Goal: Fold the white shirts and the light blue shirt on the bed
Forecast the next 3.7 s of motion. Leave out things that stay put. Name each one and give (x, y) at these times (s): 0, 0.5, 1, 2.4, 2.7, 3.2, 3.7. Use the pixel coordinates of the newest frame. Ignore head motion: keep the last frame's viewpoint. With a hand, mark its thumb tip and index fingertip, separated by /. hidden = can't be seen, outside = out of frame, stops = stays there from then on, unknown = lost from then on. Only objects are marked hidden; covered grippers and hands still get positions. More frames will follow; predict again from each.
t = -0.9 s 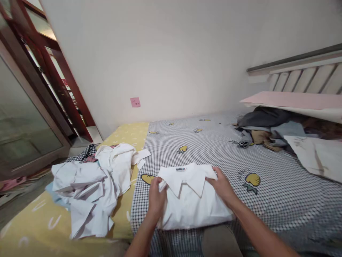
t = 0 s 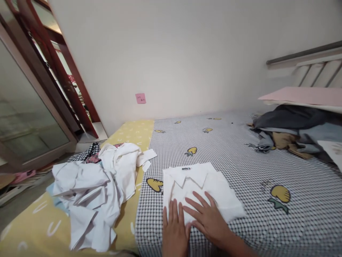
left hand: (187, 215)/(183, 200) (188, 193)/(188, 183) (188, 194)/(188, 183) (186, 197)/(189, 192) (165, 173)/(162, 172) (166, 178)/(166, 171) (169, 176)/(169, 173)
right hand: (189, 220)/(181, 205) (195, 208)/(190, 198) (211, 178)/(210, 171) (205, 188)/(205, 179) (204, 187)/(205, 176) stops

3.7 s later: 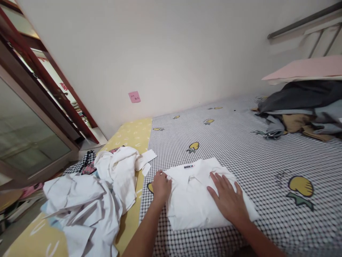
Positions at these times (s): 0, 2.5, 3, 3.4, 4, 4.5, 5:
right hand: (209, 187)/(211, 174) (210, 187)/(210, 177) (225, 170)/(230, 166) (219, 164)/(216, 166) (223, 161)/(218, 154) (204, 163)/(205, 164) (209, 181)/(207, 170)

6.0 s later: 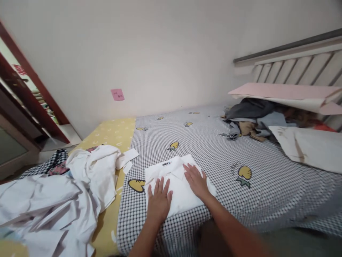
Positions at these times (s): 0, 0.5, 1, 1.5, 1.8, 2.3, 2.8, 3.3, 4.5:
right hand: (187, 174)/(184, 166) (200, 192)/(197, 179) (222, 177)/(216, 171) (181, 177)/(178, 168) (182, 180)/(181, 172) (208, 180)/(207, 171) (187, 190)/(185, 178) (202, 172)/(203, 165) (207, 179)/(207, 169)

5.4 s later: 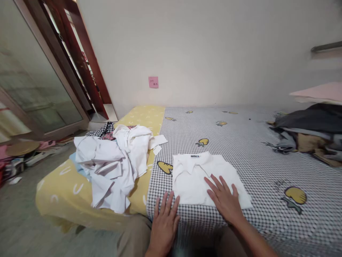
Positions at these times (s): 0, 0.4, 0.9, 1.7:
left hand: (175, 211)/(180, 196) (165, 195)/(167, 188) (172, 194)/(175, 190) (184, 171)/(178, 163)

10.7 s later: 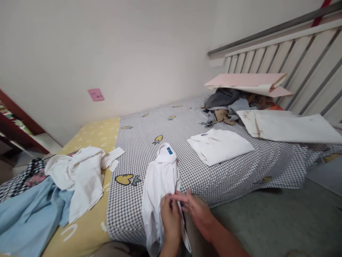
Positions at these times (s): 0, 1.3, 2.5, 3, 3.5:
white long-sleeved shirt with blue label: (162, 191) (164, 215) (143, 177) (153, 184) (147, 191)
left hand: (176, 197)/(176, 195) (89, 224)/(94, 216) (54, 125)/(48, 125) (130, 207)/(139, 193) (94, 240)/(98, 241)
right hand: (188, 190)/(175, 198) (220, 177)/(217, 170) (176, 116)/(181, 109) (183, 171)/(184, 162) (197, 182)/(202, 185)

